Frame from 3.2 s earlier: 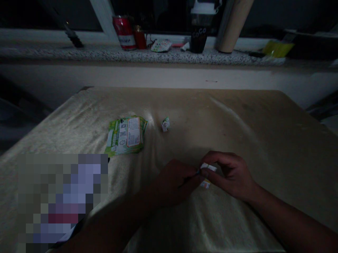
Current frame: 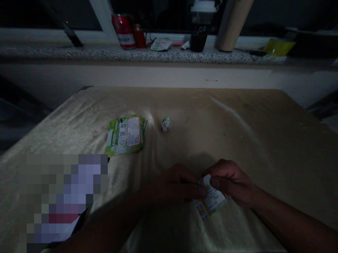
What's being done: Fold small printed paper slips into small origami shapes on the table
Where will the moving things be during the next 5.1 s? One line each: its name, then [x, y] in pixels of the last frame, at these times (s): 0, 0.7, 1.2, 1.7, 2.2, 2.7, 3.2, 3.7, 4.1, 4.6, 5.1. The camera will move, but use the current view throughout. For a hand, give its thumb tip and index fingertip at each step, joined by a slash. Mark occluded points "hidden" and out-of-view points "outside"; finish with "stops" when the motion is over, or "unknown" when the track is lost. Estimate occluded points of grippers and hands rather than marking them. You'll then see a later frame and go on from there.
small folded printed paper slip: [210, 197] [200, 183] [204, 191] [199, 174] [204, 165] [198, 160] [204, 169] [202, 174] [204, 173] [199, 168] [200, 164]
left hand: [209, 195]/[189, 204] [202, 170]/[197, 178] [202, 179]/[198, 188] [190, 163]/[191, 169] [194, 171]/[200, 165] [196, 164]/[194, 166] [199, 167]/[197, 171] [197, 168]/[197, 174] [198, 168]/[198, 173] [198, 165]/[198, 165] [194, 165]/[198, 166]
right hand: [210, 182]/[220, 199] [202, 175]/[214, 185] [201, 184]/[211, 194] [207, 170]/[213, 182] [209, 157]/[218, 172] [205, 159]/[203, 158] [202, 166]/[203, 167] [203, 168]/[203, 170] [205, 163]/[202, 163] [204, 166]/[200, 166] [208, 157]/[207, 161]

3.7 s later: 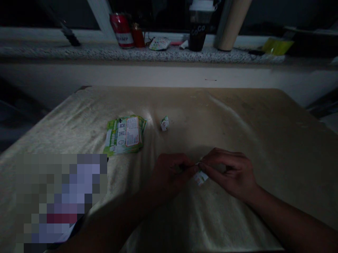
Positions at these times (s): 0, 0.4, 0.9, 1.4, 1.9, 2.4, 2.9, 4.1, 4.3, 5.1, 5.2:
small folded printed paper slip: [201, 173] [203, 172] [198, 168] [199, 163] [193, 159] [200, 156] [199, 158] [199, 159] [201, 156] [200, 166] [200, 167]
left hand: [196, 167]/[196, 173] [197, 167]/[197, 172] [197, 164]/[197, 164] [193, 164]/[197, 165] [187, 152]/[186, 154] [186, 162]/[196, 153] [190, 158]/[189, 161] [180, 150]/[182, 151] [184, 154]/[186, 148] [198, 167]/[198, 167] [199, 167]/[198, 167]
right hand: [202, 167]/[202, 169] [204, 162]/[201, 163] [203, 165]/[199, 166] [207, 156]/[206, 161] [201, 158]/[200, 159] [206, 154]/[203, 152] [210, 159]/[207, 158] [210, 164]/[211, 169] [211, 155]/[213, 160] [203, 168]/[207, 175] [203, 169]/[206, 176]

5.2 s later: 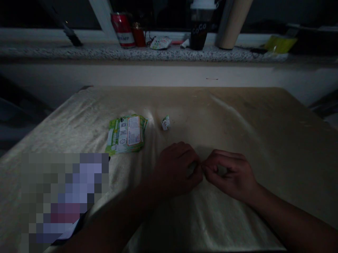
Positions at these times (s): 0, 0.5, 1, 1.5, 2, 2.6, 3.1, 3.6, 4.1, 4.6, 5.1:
small folded printed paper slip: [202, 166] [201, 160] [201, 166] [204, 158] [202, 161] [200, 162] [203, 165] [202, 161] [201, 160] [200, 163] [199, 163]
left hand: [200, 167]/[199, 166] [188, 156]/[188, 157] [199, 166]/[194, 171] [192, 157]/[192, 161] [190, 158]/[190, 162] [190, 159]/[190, 160] [201, 166]/[200, 169] [195, 159]/[195, 162] [188, 155]/[191, 155] [192, 155]/[195, 157] [193, 155]/[195, 157]
right hand: [205, 169]/[207, 175] [210, 159]/[211, 163] [204, 164]/[203, 162] [211, 155]/[212, 154] [209, 157]/[210, 158] [210, 160]/[209, 160] [207, 170]/[202, 170] [211, 167]/[207, 166] [213, 161]/[212, 162] [209, 154]/[209, 157] [209, 155]/[209, 158]

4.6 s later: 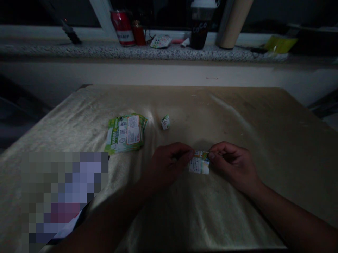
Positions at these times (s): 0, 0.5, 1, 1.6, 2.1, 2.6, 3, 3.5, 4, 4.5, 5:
small folded printed paper slip: [199, 162] [198, 162] [195, 159] [196, 167] [195, 170] [193, 169] stops
left hand: [192, 154]/[195, 156] [192, 155]/[194, 156] [189, 152]/[194, 147] [193, 165]/[193, 158] [192, 180]/[194, 169] [187, 173]/[191, 169] [187, 171]/[189, 170] [190, 173]/[189, 170] [185, 167]/[184, 168] [183, 161]/[182, 165] [184, 159]/[181, 164]
right hand: [209, 154]/[209, 157] [209, 154]/[209, 157] [206, 154]/[208, 156] [203, 161]/[197, 163] [208, 170]/[196, 169] [201, 173]/[197, 171] [201, 174]/[196, 170] [201, 171]/[197, 169] [201, 168]/[198, 168] [198, 162]/[199, 165] [197, 159]/[199, 165]

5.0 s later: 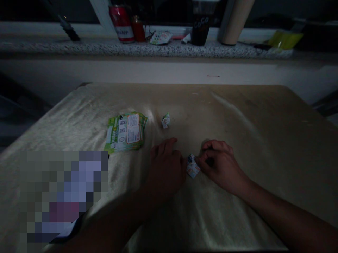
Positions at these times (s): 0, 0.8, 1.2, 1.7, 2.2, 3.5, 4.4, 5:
small folded printed paper slip: [192, 166] [192, 166] [193, 167] [194, 166] [195, 166] [203, 168] stops
left hand: [185, 159]/[182, 163] [185, 159]/[181, 162] [186, 162]/[192, 156] [189, 163]/[192, 157] [189, 162]/[192, 157] [194, 163]/[201, 154] [198, 169]/[199, 163] [201, 171]/[199, 176]
right hand: [198, 158]/[200, 164] [198, 158]/[200, 164] [197, 159]/[201, 165] [196, 162]/[201, 165] [205, 161]/[208, 165] [204, 158]/[207, 174] [203, 165]/[204, 171] [203, 168]/[205, 177]

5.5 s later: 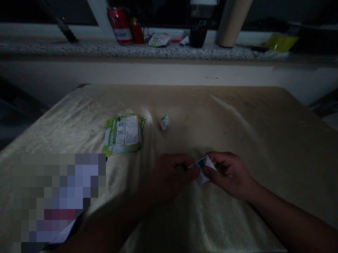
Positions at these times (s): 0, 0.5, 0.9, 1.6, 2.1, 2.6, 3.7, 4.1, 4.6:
left hand: [199, 169]/[197, 176] [197, 168]/[196, 167] [197, 168]/[197, 171] [199, 173]/[198, 178] [196, 169]/[196, 171] [198, 169]/[197, 172] [198, 168]/[196, 173] [197, 167]/[193, 173] [198, 167]/[195, 171]

